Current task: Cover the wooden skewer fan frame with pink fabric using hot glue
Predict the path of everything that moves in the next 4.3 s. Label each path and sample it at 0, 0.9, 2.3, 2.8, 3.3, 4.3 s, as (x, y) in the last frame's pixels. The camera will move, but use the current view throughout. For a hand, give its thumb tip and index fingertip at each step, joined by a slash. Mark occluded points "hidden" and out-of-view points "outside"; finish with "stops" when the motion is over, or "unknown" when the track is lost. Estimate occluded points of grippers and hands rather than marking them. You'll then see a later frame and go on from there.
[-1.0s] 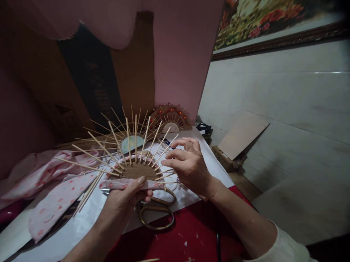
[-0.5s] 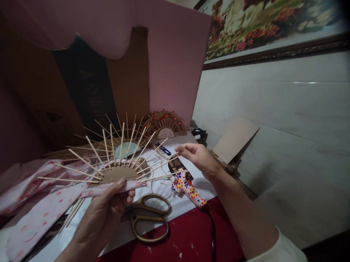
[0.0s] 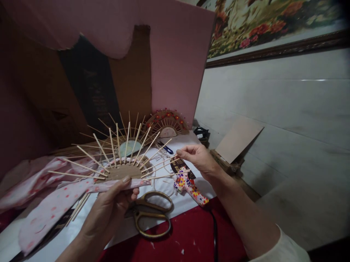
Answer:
wooden skewer fan frame with pink trim: (121, 173) (120, 171) (120, 175) (130, 176) (146, 175) (152, 170)
left hand: (132, 179)/(132, 186) (128, 180)/(127, 181) (128, 177)/(134, 181) (133, 185)/(141, 188) (132, 185)/(134, 187) (136, 183)/(141, 182)
right hand: (176, 152)/(177, 158) (176, 149)/(172, 155) (147, 189)/(145, 182) (145, 184)/(146, 187) (150, 181)/(150, 192) (155, 176)/(152, 183)

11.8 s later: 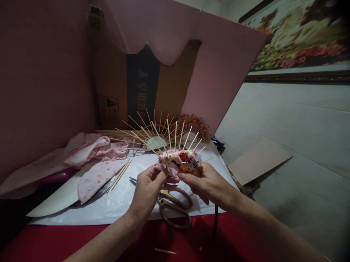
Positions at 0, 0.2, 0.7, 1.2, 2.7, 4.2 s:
wooden skewer fan frame with pink trim: (172, 154) (171, 154) (172, 155) (172, 152) (175, 156) (202, 156)
floral hot glue gun: (183, 161) (182, 162) (184, 162) (186, 157) (217, 191) (217, 191)
left hand: (171, 170)/(171, 171) (171, 168)/(172, 171) (171, 170)/(171, 172) (172, 169)/(170, 172) (162, 162)/(164, 163) (150, 156)/(146, 156)
right hand: (177, 173)/(190, 188) (177, 176)/(190, 191) (177, 177)/(192, 190) (181, 170)/(192, 186) (176, 169)/(172, 168) (199, 160)/(197, 161)

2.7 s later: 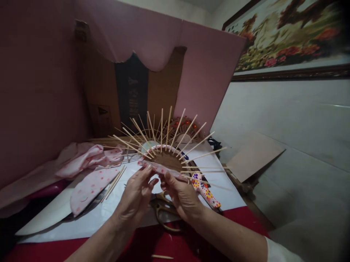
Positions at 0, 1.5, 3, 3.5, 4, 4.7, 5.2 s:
wooden skewer fan frame with pink trim: (166, 160) (194, 157) (185, 166) stops
wooden skewer: hidden (138, 160) (149, 169) stops
left hand: (153, 167)/(156, 168) (142, 161)/(138, 162) (159, 166)/(157, 169) (159, 167)/(155, 170) (158, 167)/(153, 170) stops
right hand: (166, 173)/(164, 172) (191, 162)/(189, 163) (182, 172)/(178, 174) stops

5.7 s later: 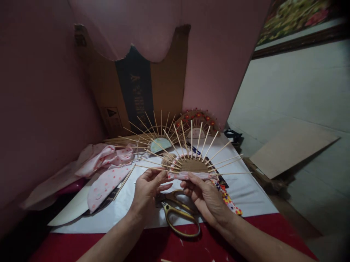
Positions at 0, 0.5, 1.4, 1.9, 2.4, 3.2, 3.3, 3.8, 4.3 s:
wooden skewer fan frame with pink trim: (192, 167) (194, 165) (211, 153) (220, 149) (216, 150) (183, 159) (179, 159) (183, 156) (178, 159)
wooden skewer: (153, 169) (153, 166) (170, 145) (179, 137) (176, 142) (146, 155) (142, 156) (144, 153) (139, 160)
left hand: (166, 171)/(164, 171) (179, 183)/(177, 177) (147, 162)/(146, 166) (179, 184)/(182, 186) (190, 180)/(194, 185) (171, 177)/(171, 178) (169, 176)/(170, 177) (157, 172)/(155, 168) (166, 174)/(166, 177)
right hand: (189, 174)/(185, 174) (191, 172)/(187, 174) (206, 160)/(207, 160) (214, 154)/(215, 154) (212, 156)/(213, 157) (177, 164)/(179, 167) (174, 164)/(176, 168) (178, 160)/(180, 163) (173, 167)/(175, 170)

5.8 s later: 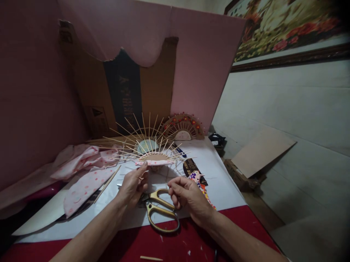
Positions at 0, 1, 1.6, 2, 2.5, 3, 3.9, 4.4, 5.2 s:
gold-handled scissors: (155, 205) (155, 205) (155, 205) (155, 205) (155, 205) (155, 205) (165, 207) (154, 206) (159, 204)
left hand: (150, 163)/(150, 168) (161, 183)/(165, 188) (164, 186)/(162, 194) (162, 189)/(164, 190) (159, 190)/(162, 190) (153, 178)/(154, 179) (121, 163)/(124, 165) (130, 173)/(132, 170) (140, 176)/(140, 173)
right hand: (172, 182)/(170, 186) (161, 184)/(161, 189) (165, 184)/(165, 186) (167, 187)/(165, 189) (168, 188)/(165, 189) (169, 188)/(165, 190) (170, 226)/(161, 209) (149, 240)/(148, 211) (148, 232)/(154, 211)

